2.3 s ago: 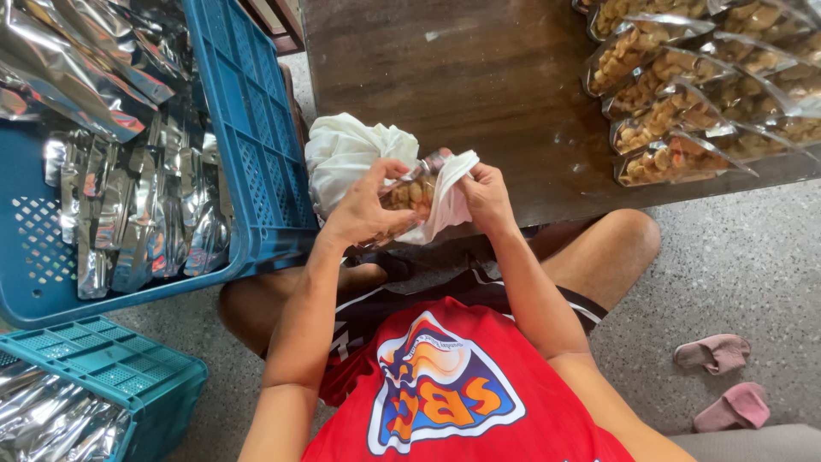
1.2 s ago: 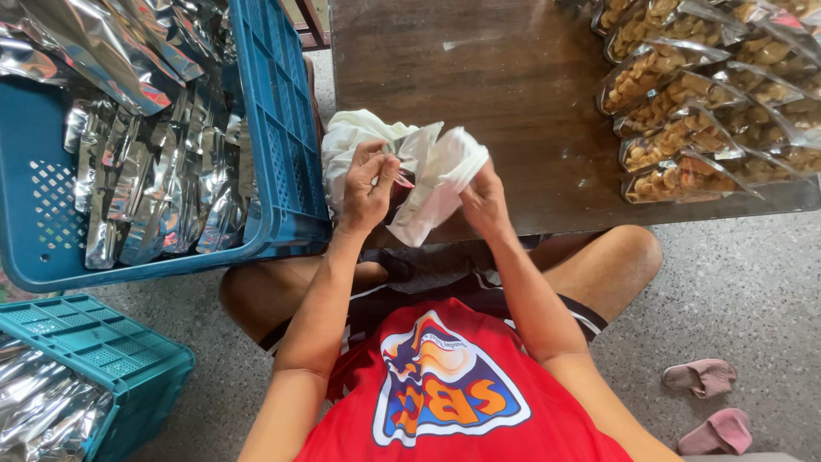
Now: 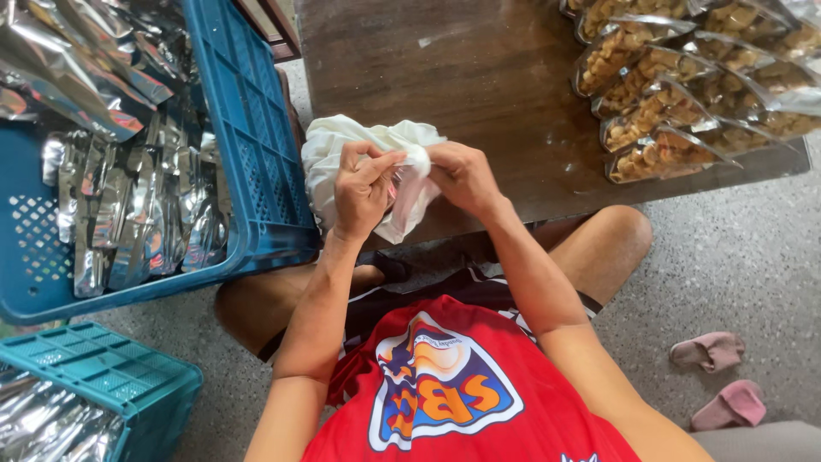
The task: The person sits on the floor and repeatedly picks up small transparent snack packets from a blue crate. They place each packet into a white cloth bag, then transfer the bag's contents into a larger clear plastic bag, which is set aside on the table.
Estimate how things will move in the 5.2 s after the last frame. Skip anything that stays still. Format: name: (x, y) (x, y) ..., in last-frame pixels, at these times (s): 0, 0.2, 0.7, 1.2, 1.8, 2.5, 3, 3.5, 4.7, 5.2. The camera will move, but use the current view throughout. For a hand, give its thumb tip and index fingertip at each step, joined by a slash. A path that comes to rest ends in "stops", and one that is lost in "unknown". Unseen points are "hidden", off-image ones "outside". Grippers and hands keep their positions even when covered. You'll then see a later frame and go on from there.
white cloth: (359, 160) (375, 165) (358, 159) (354, 159) (351, 160) (426, 163) (443, 158) (446, 157) (294, 173) (359, 177)
clear and silver snack pouch: (391, 186) (402, 177) (402, 177) (390, 176) (390, 169) (422, 92) outside outside stops
left hand: (399, 164)/(401, 153) (392, 159)/(394, 152) (404, 158)/(399, 158) (399, 165)/(391, 172) (405, 175)/(390, 145) (398, 58)/(392, 67) outside (543, 77)/(538, 51) unknown
right hand: (430, 169)/(420, 155) (440, 174)/(432, 164) (439, 176)/(430, 164) (420, 159)/(420, 157) (436, 168)/(421, 165) (526, 142)/(507, 123) (488, 152)/(475, 138) (509, 146)/(500, 126) (298, 226)/(248, 175) (362, 187)/(337, 157)

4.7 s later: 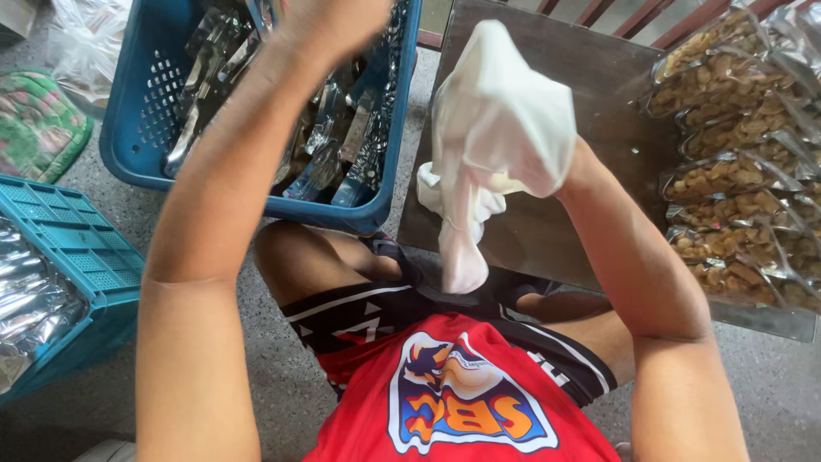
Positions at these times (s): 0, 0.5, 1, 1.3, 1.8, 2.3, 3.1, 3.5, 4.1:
white cloth: (494, 135) (507, 168) (531, 161) (564, 165) (530, 188) (546, 197) (527, 217) (511, 230) (538, 221)
clear and silver snack pouch: hidden hidden hidden (570, 139) (514, 171) (515, 177) (495, 153) (504, 141) (487, 212)
right hand: (466, 183)/(448, 118) (510, 177)/(493, 142) (535, 187)/(565, 134) (525, 172)/(557, 141) (512, 194)/(532, 166) (530, 196)/(551, 164) (505, 210)/(516, 182) (507, 218)/(509, 198) (546, 208)/(538, 206)

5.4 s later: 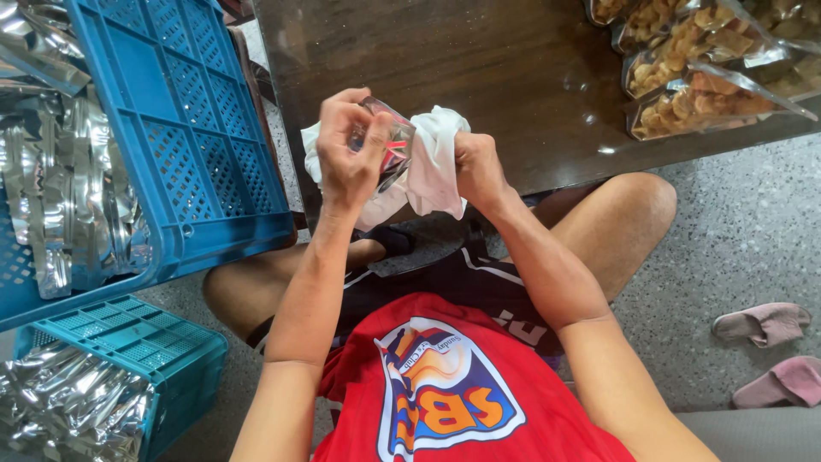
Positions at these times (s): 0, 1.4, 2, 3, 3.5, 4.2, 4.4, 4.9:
white cloth: (430, 164) (432, 162) (440, 143) (480, 108) (388, 104) (282, 105) (324, 119) (318, 133)
clear and silver snack pouch: (386, 144) (380, 178) (421, 64) outside outside stops
left hand: (386, 111)/(377, 123) (402, 141)/(403, 127) (379, 13)/(374, 33) outside (344, 120)/(327, 83) (62, 93)/(60, 84) (32, 73)/(28, 64) outside
right hand: (429, 158)/(424, 149) (426, 165)/(422, 151) (499, 101)/(494, 93) (522, 104)/(512, 81) (384, 84)/(380, 53) (274, 75)/(265, 50) (329, 96)/(320, 71) (344, 172)/(326, 70)

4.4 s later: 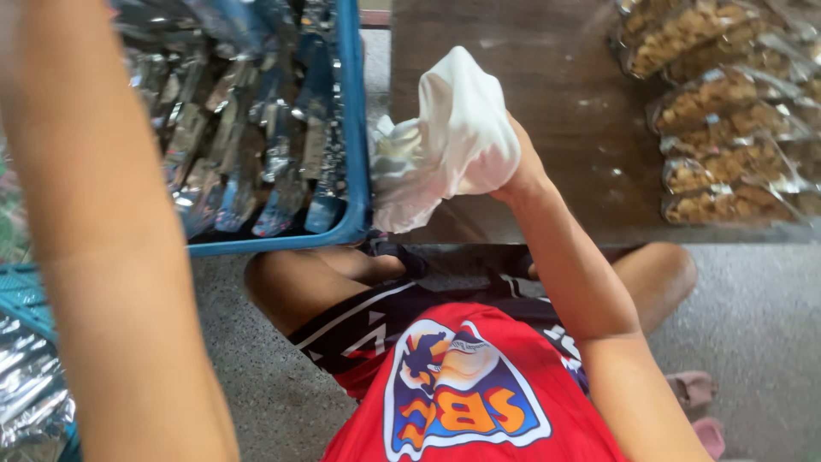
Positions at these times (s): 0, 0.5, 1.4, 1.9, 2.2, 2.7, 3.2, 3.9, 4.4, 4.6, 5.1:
white cloth: (449, 139) (461, 147) (486, 172) (505, 204) (509, 203) (508, 184) (505, 202) (488, 187) (508, 191) stops
clear and silver snack pouch: hidden (371, 39) (475, 151) (481, 159) (461, 119) (463, 159) (483, 170) (474, 161) (498, 184) (492, 174) (485, 169)
left hand: (309, 17)/(303, 8) outside (480, 188)/(493, 170) (482, 180)/(457, 115) (473, 126)/(453, 97) (483, 179)/(456, 132) (498, 201)/(484, 134) (483, 170)/(475, 157) (507, 169)/(515, 156) (500, 153)/(505, 139) (499, 154)/(484, 154)
right hand: (470, 121)/(459, 100) (466, 187)/(492, 100) (477, 194)/(494, 154) (495, 212)/(491, 173) (495, 217)/(495, 175) (522, 177)/(528, 157) (520, 189)/(515, 174) (503, 204)/(500, 176) (507, 193)/(514, 169) (510, 185)/(509, 170) (511, 191)/(513, 176)

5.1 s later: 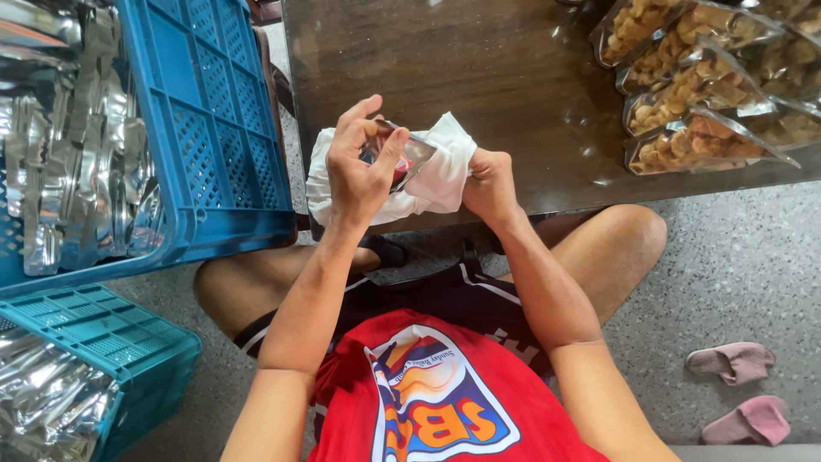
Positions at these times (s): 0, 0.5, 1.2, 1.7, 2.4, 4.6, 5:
white cloth: (430, 169) (366, 158) (419, 174) (436, 169) (465, 151) (68, 129) (289, 93)
clear and silver snack pouch: (398, 154) (407, 163) (408, 176) (466, 140) (529, 21) (563, 14) (563, 14)
clear and silver snack pouch: hidden hidden hidden hidden hidden outside (188, 115)
left hand: (400, 137)/(389, 139) (408, 164)/(407, 154) (409, 157)/(415, 143) (448, 128)/(451, 114) outside outside (157, 200)/(158, 230)
right hand: (439, 171)/(436, 155) (423, 156)/(426, 144) (434, 170)/(424, 164) (489, 137)/(488, 127) (506, 126)/(492, 117) (136, 187)/(15, 137) (267, 134)/(243, 63)

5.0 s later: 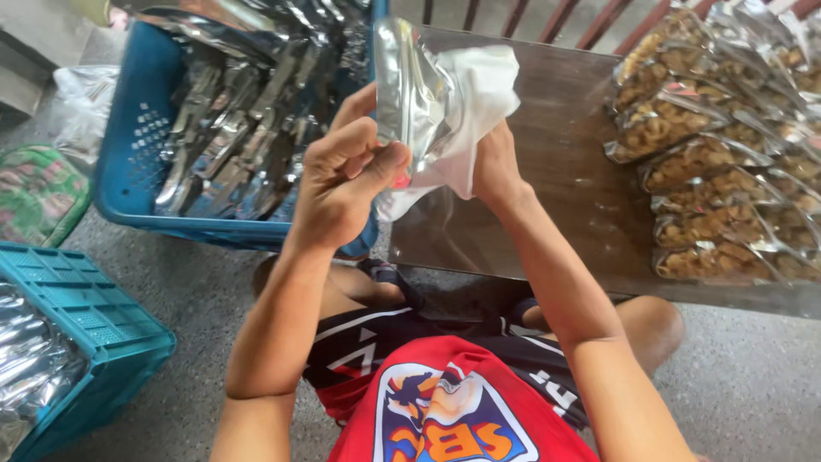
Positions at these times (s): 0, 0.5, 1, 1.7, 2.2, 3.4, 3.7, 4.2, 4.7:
white cloth: (464, 115) (508, 176) (512, 188) (512, 213) (486, 209) (488, 177) (495, 181) (489, 180) (489, 177)
clear and silver snack pouch: (413, 103) (488, 162) (496, 170) (464, 176) (457, 171) (502, 204) (501, 201) (492, 206) (489, 206)
left hand: (402, 152)/(383, 175) (498, 192)/(482, 208) (474, 190)/(470, 145) (431, 151)/(452, 143) (448, 150)/(441, 140) (514, 197)/(515, 191) (495, 174)/(487, 169) (503, 189)/(499, 190) (510, 204)/(498, 196)
right hand: (426, 140)/(444, 83) (477, 209)/(497, 170) (502, 222)/(511, 187) (493, 221)/(500, 194) (482, 231)/(481, 210) (525, 222)/(522, 201) (526, 220)/(528, 201) (521, 223)/(521, 207) (518, 220)/(512, 206)

